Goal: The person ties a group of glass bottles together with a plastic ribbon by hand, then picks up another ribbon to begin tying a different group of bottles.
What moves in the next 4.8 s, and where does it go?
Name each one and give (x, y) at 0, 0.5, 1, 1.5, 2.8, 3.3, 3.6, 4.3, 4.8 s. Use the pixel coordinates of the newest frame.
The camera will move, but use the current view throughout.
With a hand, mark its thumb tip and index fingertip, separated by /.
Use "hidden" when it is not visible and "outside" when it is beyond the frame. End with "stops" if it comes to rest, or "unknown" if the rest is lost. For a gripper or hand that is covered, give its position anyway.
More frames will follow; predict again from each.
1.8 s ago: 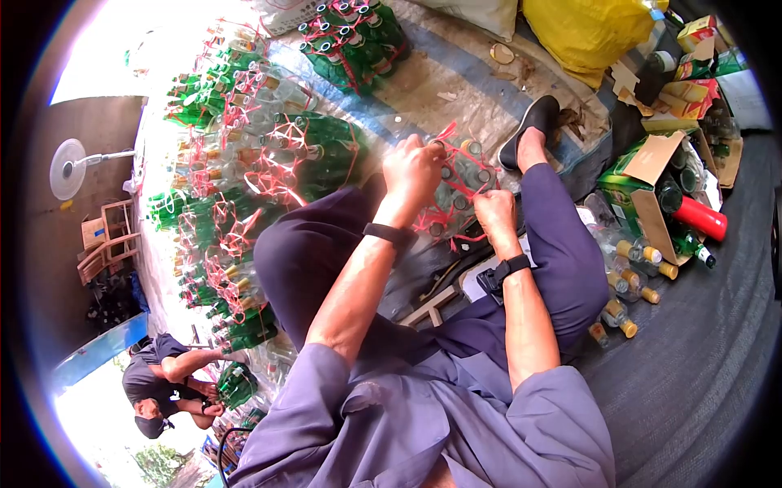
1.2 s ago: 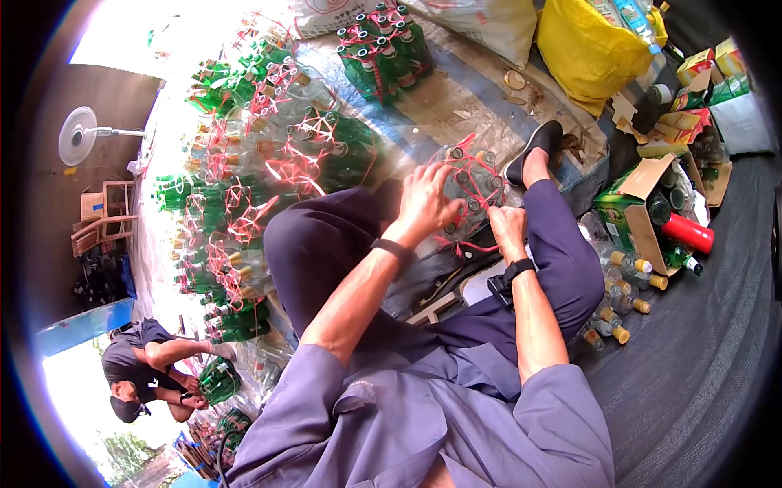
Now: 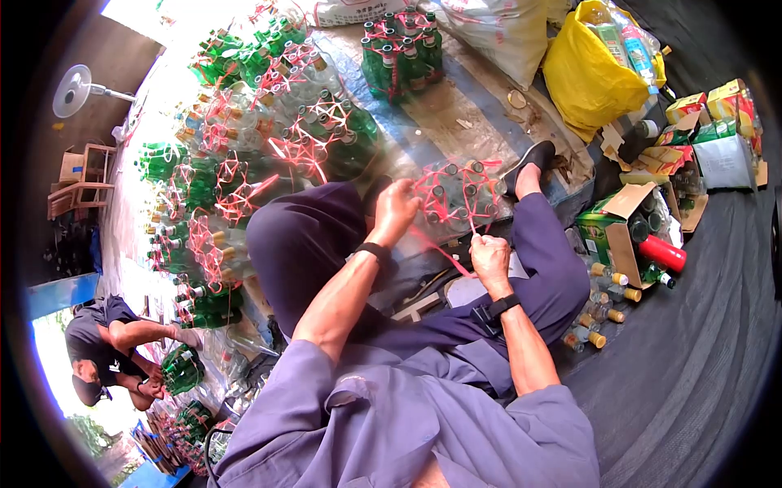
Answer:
red plastic ribbon: (472, 232) (469, 235) (462, 252) (462, 253) (452, 324) (422, 316) (435, 341) (427, 286) (436, 286)
left hand: (420, 198)/(410, 180) (414, 184)/(402, 173) (435, 264)/(443, 257) (441, 288)/(449, 268) (432, 401)/(448, 373) (389, 371)/(392, 354) (401, 414)/(409, 401) (429, 268)/(428, 242) (444, 225)/(448, 183)
right hand: (475, 231)/(475, 246) (473, 237)/(474, 252) (471, 239)/(464, 252) (467, 239)/(462, 251) (465, 242)/(468, 247) (462, 242)/(465, 244) (466, 241)/(467, 245) stops

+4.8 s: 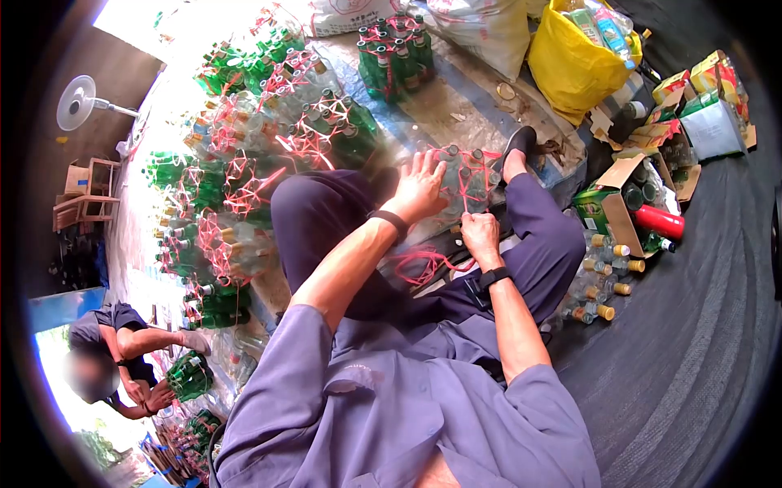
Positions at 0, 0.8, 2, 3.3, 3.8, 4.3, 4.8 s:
red plastic ribbon: (440, 261) (452, 251) (479, 206) (485, 204) (483, 211) (482, 215) (484, 221)
left hand: (443, 200)/(443, 160) (454, 195)/(444, 167) (465, 195)/(473, 168) (478, 188)/(487, 171) (480, 190)/(493, 162) stops
right hand: (466, 210)/(468, 221) (470, 215)/(471, 227) (488, 190)/(494, 202) (484, 191)/(486, 194) stops

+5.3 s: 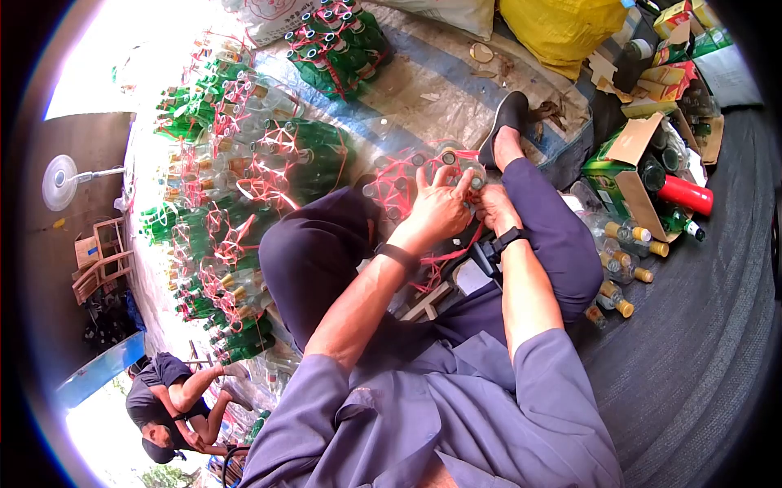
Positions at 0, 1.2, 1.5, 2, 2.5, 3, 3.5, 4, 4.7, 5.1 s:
red plastic ribbon: (478, 227) (479, 242) (472, 246) (472, 203) (474, 200) (469, 196) (461, 196) (459, 194) (464, 197) (465, 200)
left hand: (460, 208)/(469, 165) (459, 203)/(465, 165) (452, 200)/(465, 170) (451, 192)/(461, 183) (450, 196)/(454, 193) (455, 191)/(456, 189) (435, 185)/(434, 182) (429, 173)/(429, 170) (426, 179)/(430, 172) (434, 205)/(428, 175)
right hand: (470, 184)/(474, 191) (470, 187)/(472, 197) (471, 187)/(476, 193) (477, 189)/(481, 197) (482, 196)/(488, 203) (477, 194)/(481, 198) (478, 193)/(482, 196) (476, 191)/(479, 197) (483, 193)/(486, 204) (479, 199)/(484, 208)

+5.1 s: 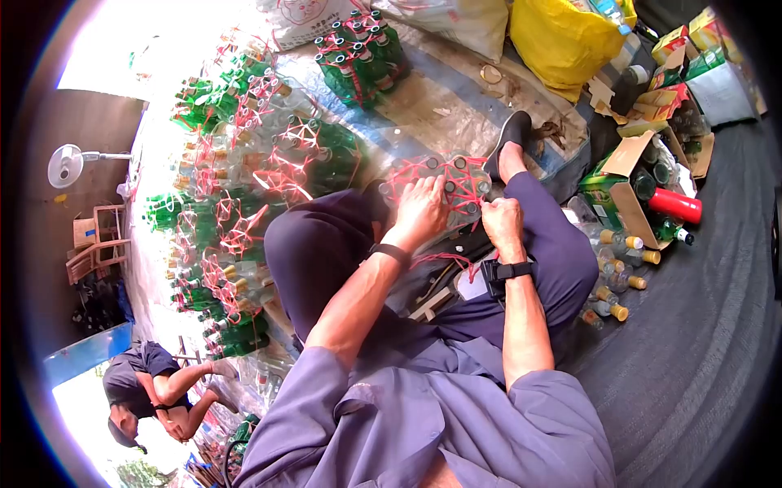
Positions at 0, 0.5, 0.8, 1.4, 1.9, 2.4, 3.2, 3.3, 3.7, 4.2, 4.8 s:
bundle of clear glass bottles: (435, 196) (423, 210) (417, 217) (413, 220) stops
red plastic ribbon: (473, 201) (457, 235) (448, 249) (448, 251) (446, 254) (447, 252) (445, 255) (446, 254) (443, 254) stops
left hand: (445, 203)/(442, 175) (422, 219)/(429, 191) (411, 225)/(409, 184) (405, 228)/(400, 199) (431, 258)/(426, 230) (431, 253)/(426, 230) (419, 258)/(426, 233) (422, 256)/(426, 232) (430, 257)/(426, 243) stops
right hand: (486, 200)/(490, 210) (466, 237)/(471, 247) (457, 249)/(461, 256) (457, 251)/(463, 253) (452, 252)/(462, 256) (456, 251)/(463, 255) (457, 251)/(462, 254) (457, 252)/(462, 254) (453, 253)/(460, 256) (451, 261)/(459, 264) (446, 267)/(453, 272)

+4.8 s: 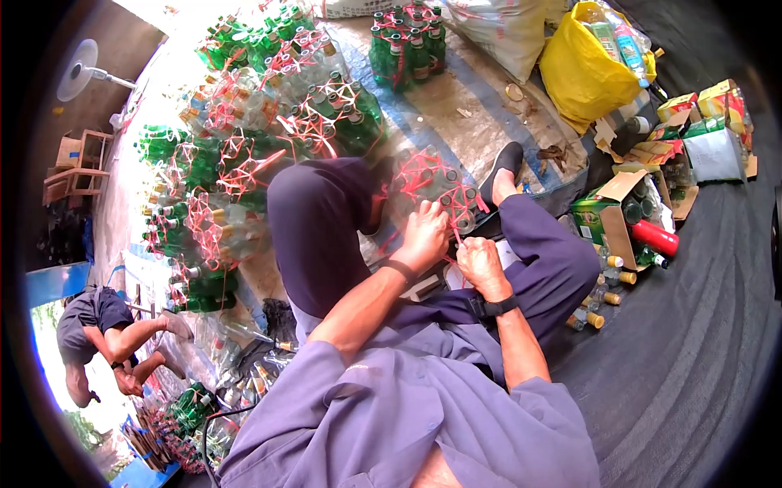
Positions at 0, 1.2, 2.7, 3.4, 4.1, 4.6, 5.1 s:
red plastic ribbon: (457, 237) (456, 227) (453, 220) (452, 212) stops
right hand: (461, 242)/(465, 249) (465, 223)/(466, 231) (455, 208)/(455, 213) (460, 198)/(462, 202) (454, 200)/(461, 202) stops

